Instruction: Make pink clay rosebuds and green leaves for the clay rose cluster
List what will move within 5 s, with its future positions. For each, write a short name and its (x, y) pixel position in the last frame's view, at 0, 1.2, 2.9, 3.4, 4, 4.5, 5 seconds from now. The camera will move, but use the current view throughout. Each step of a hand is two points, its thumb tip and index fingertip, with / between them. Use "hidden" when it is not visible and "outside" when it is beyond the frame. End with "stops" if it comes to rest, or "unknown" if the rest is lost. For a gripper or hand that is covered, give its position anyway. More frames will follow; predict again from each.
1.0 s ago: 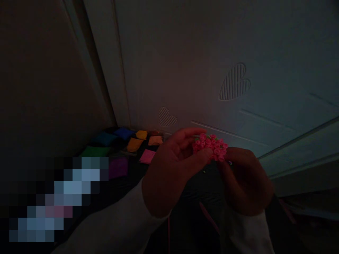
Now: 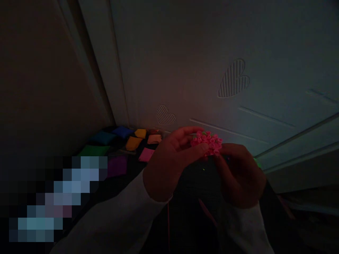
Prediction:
pink clay rose cluster: (208, 143) (201, 146) hidden hidden (214, 185) stops
pink plastic clay knife: (209, 214) (209, 214) hidden (239, 223) (237, 223) (237, 222) (214, 224)
thin pink sculpting stick: (168, 226) (168, 226) (168, 226) (168, 226) (168, 226) (183, 214) (184, 210)
left hand: (208, 145)/(204, 130) (195, 142)/(199, 140) unknown
right hand: (216, 159)/(217, 152) (242, 142)/(241, 139) (196, 207)/(196, 203) (239, 224)/(234, 221) (238, 223)/(234, 220) (237, 224)/(233, 219) (216, 224)/(213, 218)

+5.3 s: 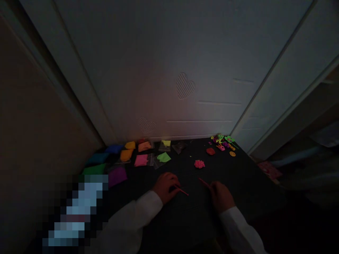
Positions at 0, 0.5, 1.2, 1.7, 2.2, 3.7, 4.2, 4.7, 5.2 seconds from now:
thin pink sculpting stick: (179, 189) (181, 189) (179, 188) (182, 186) (184, 183) (194, 178) stops
left hand: (180, 190)/(181, 188) (180, 191)/(181, 188) (176, 185)/(180, 182) (152, 168)/(152, 158) (146, 166)/(145, 158) (150, 169)/(150, 157) (145, 167)/(143, 159) (143, 167)/(141, 161) (141, 163)/(138, 155)
right hand: (212, 188)/(211, 189) (209, 181)/(208, 179) (206, 186)/(204, 183) (191, 192)/(189, 191) (192, 190)/(191, 187) (199, 186)/(197, 183) (166, 180)/(166, 180) (168, 187)/(169, 187) (167, 184)/(168, 185)

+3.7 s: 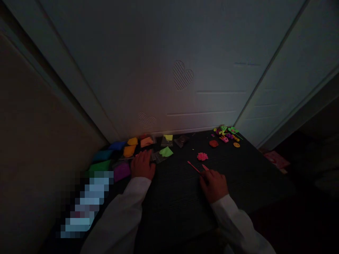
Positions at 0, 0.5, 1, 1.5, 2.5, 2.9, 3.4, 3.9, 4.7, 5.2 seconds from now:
bag of pink clay: hidden (145, 156) (141, 157) (139, 154) (139, 162) stops
bag of light green clay: (165, 152) (165, 152) (165, 152) (165, 152) (168, 154) (169, 155) (169, 155) (169, 155) (169, 154) (168, 161)
left hand: (153, 163)/(151, 151) (148, 161)/(146, 153) (146, 161)/(143, 155) (143, 157)/(140, 149) (172, 160)/(171, 159) (173, 161)/(171, 162) (175, 164)/(173, 163) (173, 163)/(173, 165) (169, 163)/(170, 161) (168, 159)/(169, 157)
right hand: (202, 177)/(200, 174) (169, 173)/(169, 173) (171, 179)/(172, 179) (170, 176)/(171, 177) (173, 161)/(173, 156) (174, 163)/(171, 161) (176, 161)/(173, 161) (175, 163)/(171, 160) (177, 159)/(177, 159) (177, 161)/(174, 158)

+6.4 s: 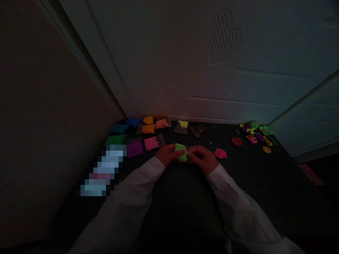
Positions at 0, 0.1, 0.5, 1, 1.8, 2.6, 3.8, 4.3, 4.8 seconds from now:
bag of light green clay: (182, 152) (181, 150) (176, 145) (172, 143) (174, 144) (178, 157) (165, 137) (173, 142) (169, 141)
small piece of green clay: hidden hidden (198, 144) hidden hidden hidden hidden hidden (190, 156)
left hand: (185, 152)/(185, 149) (183, 149)/(183, 147) (176, 143)/(177, 142) (173, 144)/(168, 131) (180, 148)/(178, 146) (184, 161)/(181, 160) (169, 139)/(168, 136) (176, 147)/(175, 136) (186, 151)/(188, 153)
right hand: (189, 156)/(188, 154) (192, 153)/(192, 152) (202, 145)/(200, 145) (197, 147)/(192, 148) (187, 162)/(186, 155) (190, 162)/(186, 157) (190, 159)/(189, 159) (187, 158)/(188, 158) (186, 159)/(187, 156)

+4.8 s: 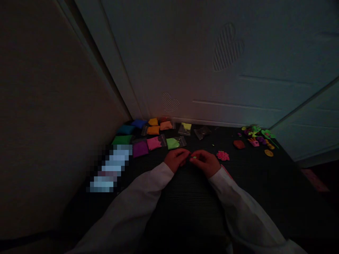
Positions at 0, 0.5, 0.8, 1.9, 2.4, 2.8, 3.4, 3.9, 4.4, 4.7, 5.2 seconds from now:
left hand: (190, 152)/(192, 155) (185, 147)/(187, 150) (186, 148)/(187, 150) (190, 153)/(191, 155) (191, 158)/(190, 159) (190, 158)/(189, 158) (186, 154)/(184, 153) (188, 157)/(187, 156) (186, 152)/(183, 152) (187, 156)/(184, 155) (191, 160)/(190, 154)
right hand: (190, 160)/(191, 157) (193, 158)/(192, 158) (197, 155)/(198, 159) (192, 159)/(196, 160) (191, 162)/(189, 158) (192, 162)/(186, 156) (206, 150)/(203, 147) (191, 161)/(189, 157) (198, 155)/(197, 155) (196, 156)/(195, 155) (193, 158)/(192, 157)

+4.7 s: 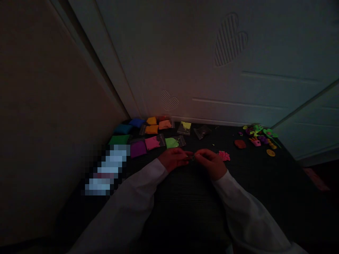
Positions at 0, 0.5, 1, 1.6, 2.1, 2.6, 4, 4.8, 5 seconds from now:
left hand: (187, 156)/(184, 156) (191, 161)/(190, 155) (192, 163)/(190, 162) (188, 153)/(184, 154) (189, 158)/(188, 154) (188, 160)/(188, 152) (181, 150)/(182, 144) (174, 142)/(176, 141) (174, 143)/(176, 138)
right hand: (195, 156)/(195, 156) (192, 158)/(192, 158) (195, 155)/(195, 155) (212, 148)/(208, 149) (198, 154)/(197, 153) stops

